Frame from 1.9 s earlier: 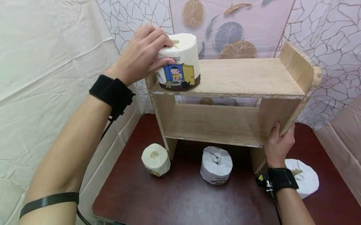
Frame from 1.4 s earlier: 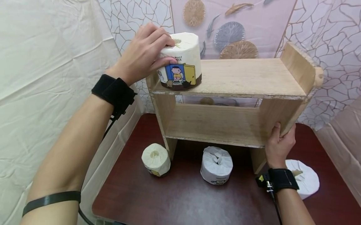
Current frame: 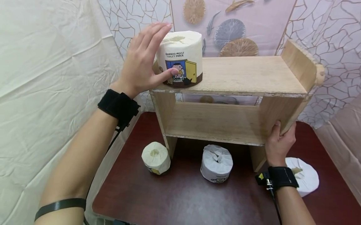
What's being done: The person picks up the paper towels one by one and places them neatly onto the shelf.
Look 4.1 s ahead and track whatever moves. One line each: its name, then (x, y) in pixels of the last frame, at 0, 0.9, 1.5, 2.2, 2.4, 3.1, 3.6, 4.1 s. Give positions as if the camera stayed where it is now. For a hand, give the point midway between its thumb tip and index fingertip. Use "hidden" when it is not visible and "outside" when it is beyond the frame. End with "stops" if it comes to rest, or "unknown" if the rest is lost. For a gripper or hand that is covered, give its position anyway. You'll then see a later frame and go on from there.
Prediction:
left hand: (178, 49) (174, 66) (167, 79) (164, 100) (164, 106) (161, 119) (160, 125) (163, 135)

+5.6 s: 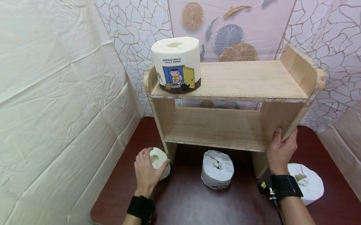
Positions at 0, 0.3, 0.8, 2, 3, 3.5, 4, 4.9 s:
left hand: (165, 154) (166, 156) (165, 157) (164, 157) (163, 158) (163, 160) (163, 162) (167, 161)

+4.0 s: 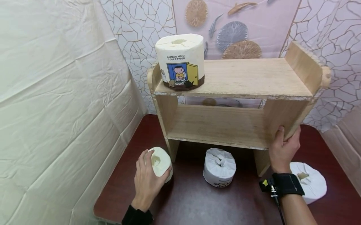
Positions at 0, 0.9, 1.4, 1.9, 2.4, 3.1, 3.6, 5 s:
cream toilet paper roll with cartoon wrapper: (160, 164) (165, 163) (171, 160) (175, 156) (178, 151) (183, 142) (187, 133) (195, 119)
left hand: (166, 159) (170, 158) (176, 155) (180, 151) (183, 147) (189, 136) (195, 126) (202, 110)

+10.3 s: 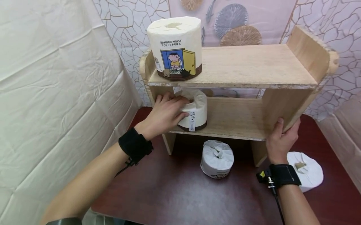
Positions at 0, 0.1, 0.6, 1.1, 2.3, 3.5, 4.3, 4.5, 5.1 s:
left hand: (192, 109) (191, 109) (191, 108) (198, 107) (206, 102) (201, 101) (200, 106) (201, 106) (197, 106)

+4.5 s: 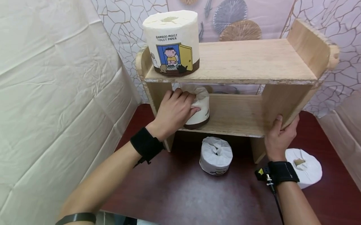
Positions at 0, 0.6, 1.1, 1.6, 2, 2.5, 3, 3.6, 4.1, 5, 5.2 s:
left hand: (199, 102) (195, 103) (192, 101) (193, 104) (191, 106) (192, 108) (195, 106) (201, 104) (201, 101) stops

